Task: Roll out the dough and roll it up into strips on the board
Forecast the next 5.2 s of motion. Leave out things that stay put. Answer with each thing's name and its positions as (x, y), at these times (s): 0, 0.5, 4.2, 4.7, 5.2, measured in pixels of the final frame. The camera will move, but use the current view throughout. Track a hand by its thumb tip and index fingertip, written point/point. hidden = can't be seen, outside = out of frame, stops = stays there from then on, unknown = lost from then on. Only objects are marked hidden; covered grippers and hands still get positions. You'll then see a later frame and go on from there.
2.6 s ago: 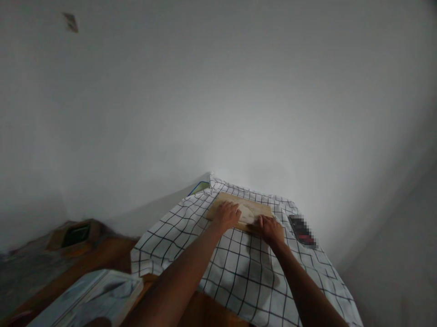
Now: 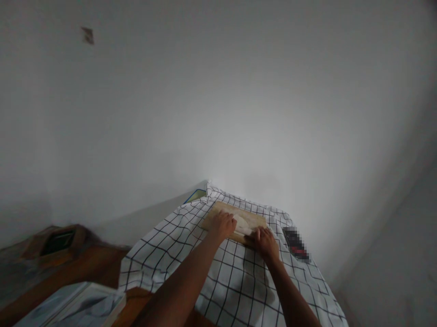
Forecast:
pale wooden rolling pin: (241, 239) (242, 240) (247, 226) stops
right hand: (252, 233)/(254, 232) (258, 233)/(255, 233) (239, 274)/(225, 257) unknown

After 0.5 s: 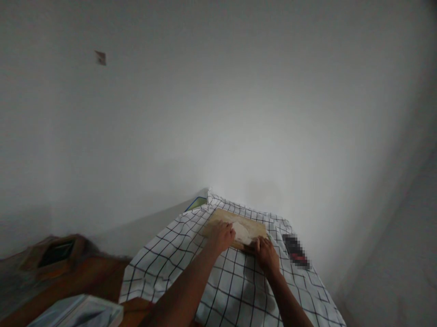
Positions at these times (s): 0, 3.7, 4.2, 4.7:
pale wooden rolling pin: (242, 247) (247, 233) stops
right hand: (258, 240)/(255, 240) (238, 273)/(226, 258) unknown

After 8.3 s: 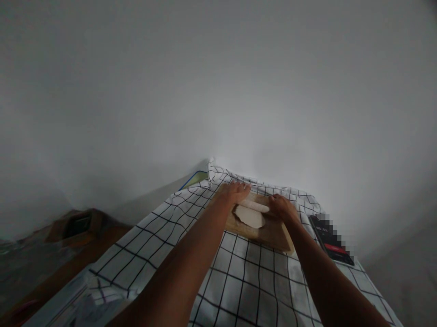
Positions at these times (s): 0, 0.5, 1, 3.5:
right hand: (272, 198)/(272, 201) (273, 200)/(272, 203) (273, 214)/(270, 213) (275, 209)/(271, 208)

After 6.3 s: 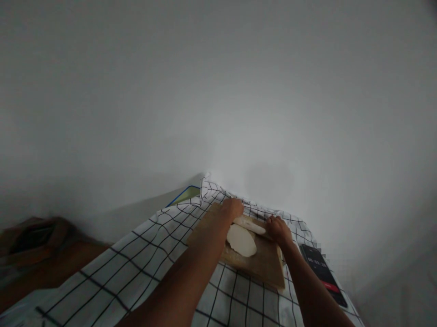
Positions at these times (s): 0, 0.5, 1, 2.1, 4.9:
pale wooden rolling pin: (252, 227) (252, 234) (247, 246) (252, 229) (251, 239)
right hand: (271, 220)/(269, 224) (270, 242)/(265, 237) (267, 246)/(264, 252) (270, 225)/(266, 226) (265, 243)/(260, 237)

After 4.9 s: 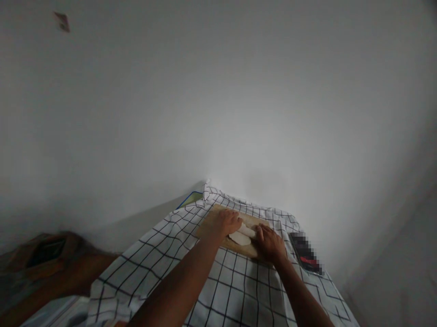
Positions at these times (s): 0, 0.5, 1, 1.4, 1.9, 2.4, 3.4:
pale wooden rolling pin: (247, 232) (245, 239) (238, 243) (239, 243) (239, 243) (240, 239) (239, 224)
flat piece of white dough: (241, 236) (240, 231) (238, 226) (240, 217) (237, 217) (236, 222) (234, 232)
right hand: (258, 234)/(255, 230) (247, 245)/(255, 243) (247, 249)/(253, 242) (247, 249)/(254, 243) (247, 248)/(255, 244) (249, 245)/(256, 241) (251, 218)/(250, 219)

